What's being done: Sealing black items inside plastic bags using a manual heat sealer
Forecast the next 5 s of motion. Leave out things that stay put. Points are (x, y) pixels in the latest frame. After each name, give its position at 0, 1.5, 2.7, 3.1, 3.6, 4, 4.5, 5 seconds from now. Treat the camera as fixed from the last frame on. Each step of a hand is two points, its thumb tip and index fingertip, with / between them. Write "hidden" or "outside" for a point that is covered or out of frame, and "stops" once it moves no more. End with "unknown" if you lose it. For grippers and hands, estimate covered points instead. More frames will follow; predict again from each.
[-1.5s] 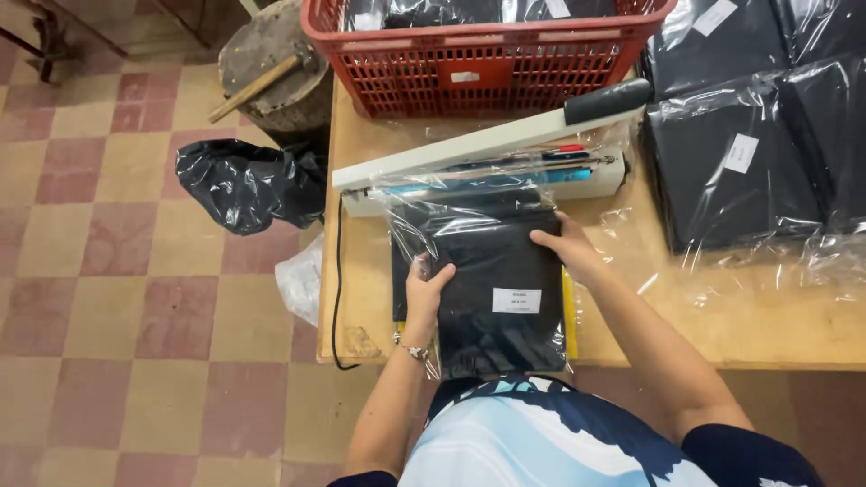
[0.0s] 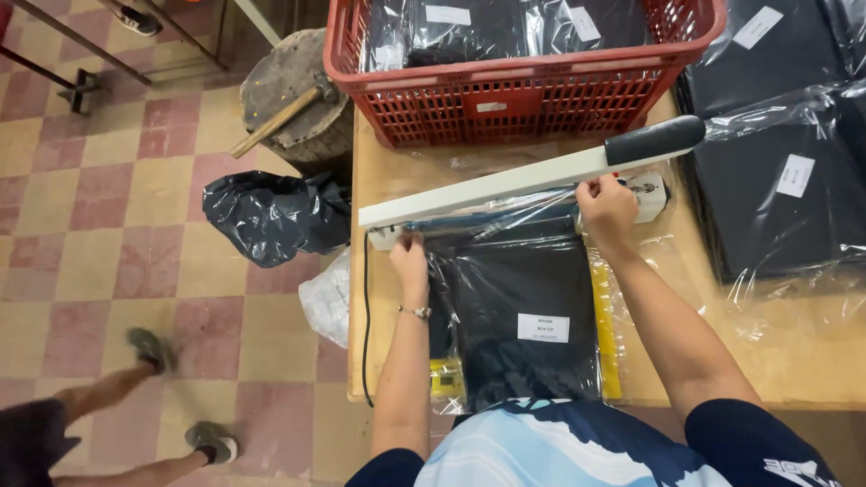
bagged black stack with white label: (521, 322) (527, 317) (522, 313) (523, 304) (520, 291) (520, 285) (524, 295) (525, 308)
white heat sealer with black-handled lever: (528, 179) (528, 179) (527, 204) stops
left hand: (419, 229)/(421, 233) (422, 188)/(419, 185) (420, 191)/(427, 192) (420, 182)/(418, 182) (456, 298)/(433, 304) (493, 313)/(462, 302) (495, 309)/(478, 296) (494, 307)/(477, 298)
right hand: (584, 183)/(591, 190) (569, 170)/(574, 170) (541, 182)/(563, 180) (539, 199)/(566, 189) stops

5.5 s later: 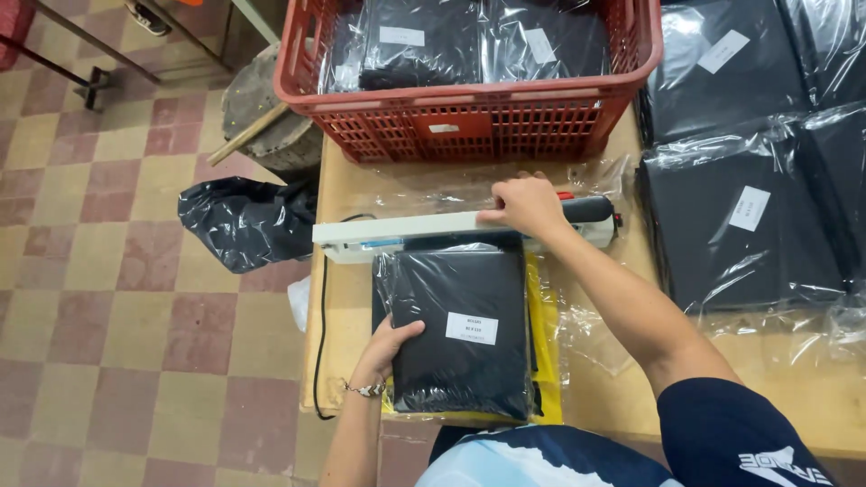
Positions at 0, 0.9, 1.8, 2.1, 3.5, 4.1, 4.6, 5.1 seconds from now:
bagged black stack with white label: (457, 329) (464, 329) (408, 352) (241, 243) (560, 30) stops
bagged black stack with white label: (842, 183) (842, 183) (842, 183) (842, 183) outside outside outside (777, 468)
white heat sealer with black-handled lever: (460, 223) (461, 222) (463, 215) (474, 193) stops
left hand: (431, 325)/(417, 313) (437, 325)/(425, 311) (384, 387)/(356, 350) (238, 325)/(189, 293) unknown
right hand: (475, 218)/(503, 208) (475, 218)/(503, 207) (474, 210)/(499, 204) (493, 271)/(510, 278) outside outside outside outside

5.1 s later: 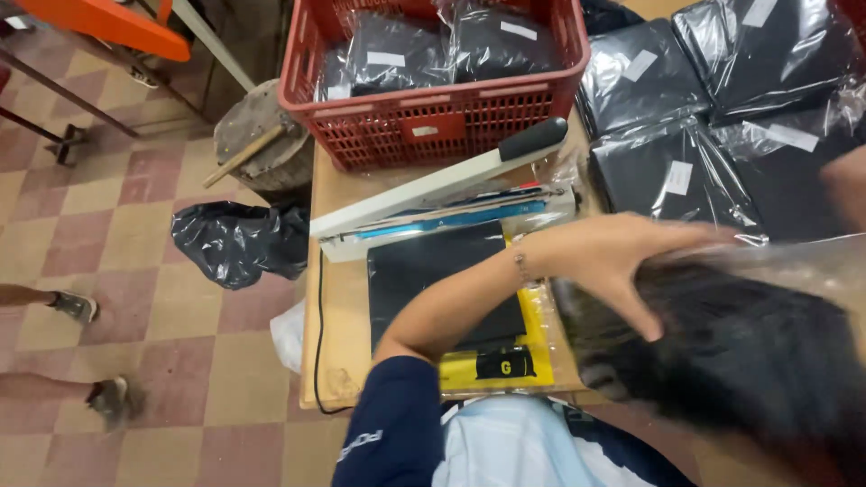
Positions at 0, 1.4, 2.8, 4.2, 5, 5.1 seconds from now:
bagged black stack with white label: (717, 352) (300, 362) (458, 316) (463, 310) (456, 301) (456, 309)
left hand: (660, 341)/(735, 236) (294, 449)/(253, 427) (372, 239)/(365, 245) (369, 207)/(369, 205) (387, 180)/(379, 190) (413, 183)/(408, 183)
right hand: (831, 269)/(857, 260) (451, 108)/(439, 76) (503, 203)/(509, 203) (511, 189)/(516, 192) (493, 176)/(500, 182) (496, 173)/(499, 178)

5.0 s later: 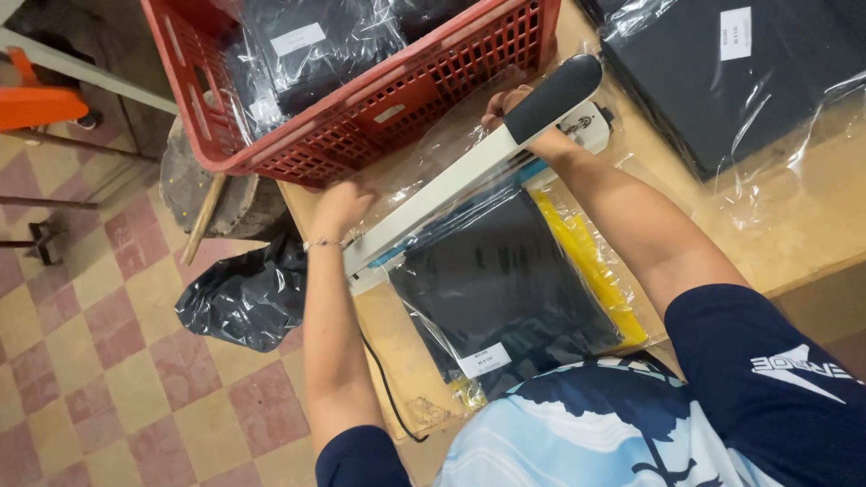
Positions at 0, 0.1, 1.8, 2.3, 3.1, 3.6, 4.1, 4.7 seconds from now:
bagged black stack with white label: (503, 291) (504, 290) hidden hidden (506, 295) (507, 305) stops
white heat sealer with black-handled lever: (463, 173) (463, 173) (504, 180) (505, 178) (458, 205) stops
left hand: (371, 195)/(367, 207) (403, 189)/(396, 185) unknown
right hand: (485, 123)/(494, 123) (489, 121)/(493, 123) (464, 199)/(484, 177) (467, 199)/(489, 178) (464, 193)/(494, 180) (465, 195)/(495, 178) (464, 191)/(488, 175) (464, 191)/(488, 175)

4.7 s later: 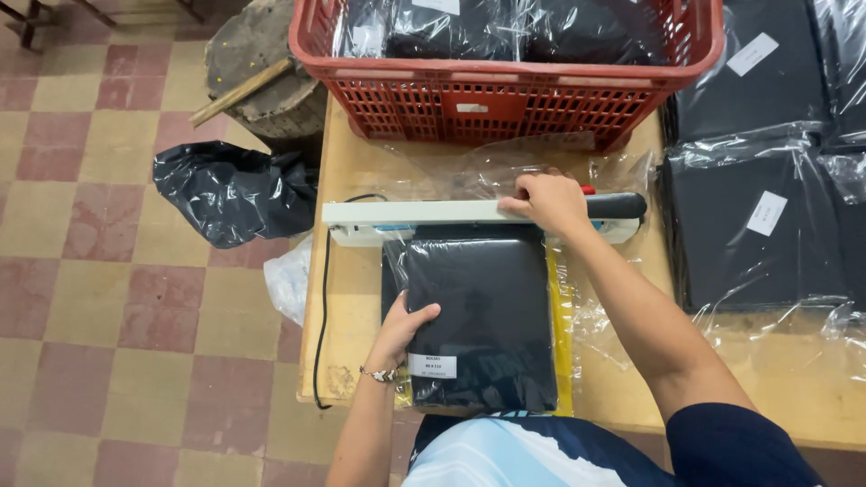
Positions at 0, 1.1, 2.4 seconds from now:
bagged black stack with white label: (478, 322) (478, 323) (429, 336)
white heat sealer with black-handled lever: (480, 211) (481, 212) (499, 203)
left hand: (445, 307)/(428, 287) (448, 309)/(435, 294) (392, 367)/(368, 333)
right hand: (497, 203)/(522, 202) (498, 204)/(523, 203) (571, 280)/(570, 286)

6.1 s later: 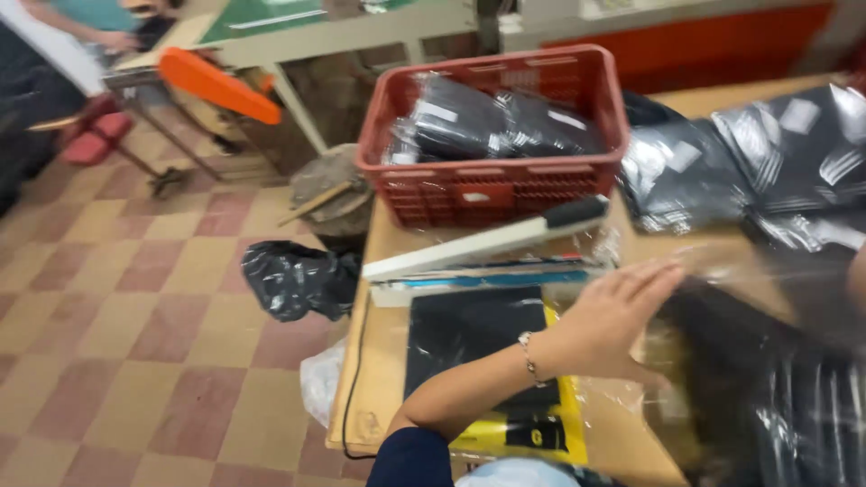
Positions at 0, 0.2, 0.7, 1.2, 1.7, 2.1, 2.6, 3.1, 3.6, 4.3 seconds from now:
bagged black stack with white label: (758, 392) (656, 411) (447, 394) (334, 428) (425, 370) (503, 371) (492, 376) (495, 368) (500, 365) (502, 364)
left hand: (671, 395)/(682, 270) (598, 431)/(616, 347) (414, 452)/(399, 426) (334, 481)/(306, 463) (385, 411)/(363, 394) (451, 358)/(444, 346) (427, 301)/(423, 305) (413, 283)/(412, 290) (388, 262)/(382, 265) (424, 257)/(417, 258)
right hand: (864, 311)/outside (698, 338)/(751, 369) (545, 290)/(557, 279) (485, 351)/(487, 349) (660, 337)/(701, 311) (531, 331)/(545, 318) (535, 279)/(538, 281) (535, 260)/(540, 264) (545, 256)/(548, 266) (559, 258)/(568, 258)

